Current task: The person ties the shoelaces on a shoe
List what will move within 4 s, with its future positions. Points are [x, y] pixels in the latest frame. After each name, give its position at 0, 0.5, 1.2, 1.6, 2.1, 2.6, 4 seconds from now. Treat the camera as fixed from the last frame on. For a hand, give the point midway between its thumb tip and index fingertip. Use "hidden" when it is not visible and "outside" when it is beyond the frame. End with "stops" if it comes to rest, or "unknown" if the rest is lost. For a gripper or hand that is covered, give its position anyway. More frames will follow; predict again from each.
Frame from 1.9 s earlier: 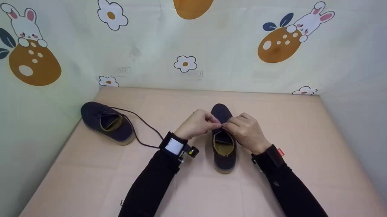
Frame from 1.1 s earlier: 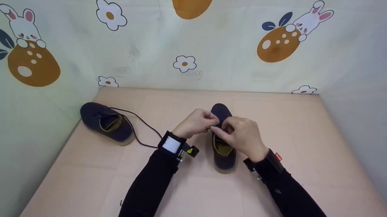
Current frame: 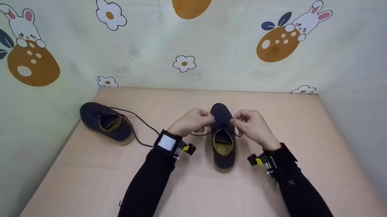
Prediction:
left hand: [209, 125] [204, 127] [204, 125] [200, 127] stops
right hand: [229, 124] [235, 130] [234, 125] [236, 128] [235, 129] [235, 127] [238, 124]

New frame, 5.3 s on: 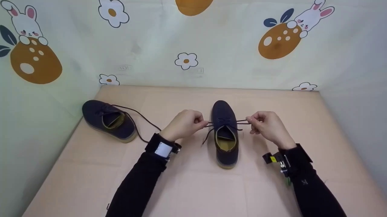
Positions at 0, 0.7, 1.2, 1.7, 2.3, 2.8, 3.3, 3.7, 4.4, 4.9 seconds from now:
navy lace-up shoe: [225, 134] [225, 134] [225, 134] [225, 135] [225, 135] [225, 135] [229, 131] [249, 116] [267, 113] [265, 112]
left hand: [202, 127] [198, 127] [193, 126] [192, 131] [198, 130] [213, 141] [219, 137] [240, 122] [258, 116] [249, 115]
right hand: [245, 123] [245, 128] [249, 130] [246, 135] [247, 124] [232, 137] [234, 135] [255, 116] [274, 111] [279, 108]

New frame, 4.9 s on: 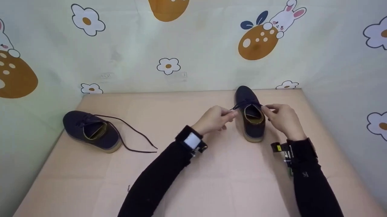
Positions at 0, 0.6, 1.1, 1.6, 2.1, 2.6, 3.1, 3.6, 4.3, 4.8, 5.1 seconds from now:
navy lace-up shoe: [93, 131] [93, 131] [93, 131] [92, 131] [102, 125] [157, 112] [197, 129] [203, 137] stops
left hand: [233, 117] [105, 96] [81, 126] [83, 136] [90, 130] [142, 105] [184, 120] [193, 129] [165, 131] [156, 116] [181, 133]
right hand: [261, 108] [259, 107] [254, 111] [248, 115] [245, 116] [236, 118] [217, 125] [215, 133] [228, 129] [243, 120] [244, 119]

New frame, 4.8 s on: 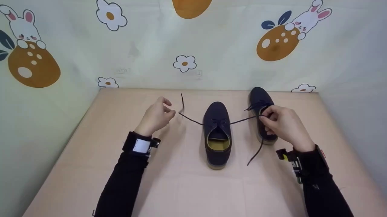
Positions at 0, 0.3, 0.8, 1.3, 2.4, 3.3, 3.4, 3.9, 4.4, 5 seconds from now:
left hand: [171, 112] [196, 130] [209, 126] [200, 129] [247, 102] [198, 112] [198, 111] [203, 122] [211, 125] [196, 127]
right hand: [259, 121] [260, 120] [230, 134] [239, 131] [256, 129] [263, 124] [260, 116] [201, 95] [230, 131] [274, 111]

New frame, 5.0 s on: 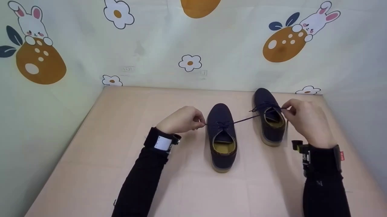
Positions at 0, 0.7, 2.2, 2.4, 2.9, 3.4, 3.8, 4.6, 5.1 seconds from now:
left hand: [201, 127] [217, 121] [212, 121] [212, 121] [209, 119] [206, 122] [210, 125] [200, 130] [197, 129]
right hand: [280, 112] [256, 122] [229, 128] [229, 128] [243, 127] [271, 117] [231, 130] [259, 132] [262, 133]

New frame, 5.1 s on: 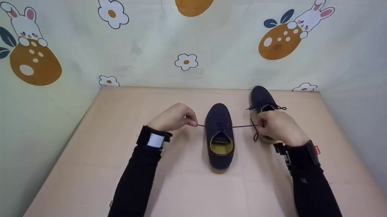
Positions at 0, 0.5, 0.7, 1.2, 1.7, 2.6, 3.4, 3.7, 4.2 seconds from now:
left hand: [194, 127] [206, 110] [208, 108] [210, 128] [216, 119] [216, 122] [213, 123] stops
right hand: [259, 131] [255, 125] [254, 125] [248, 123] [227, 122] [233, 126] [239, 115] [242, 112] [240, 103]

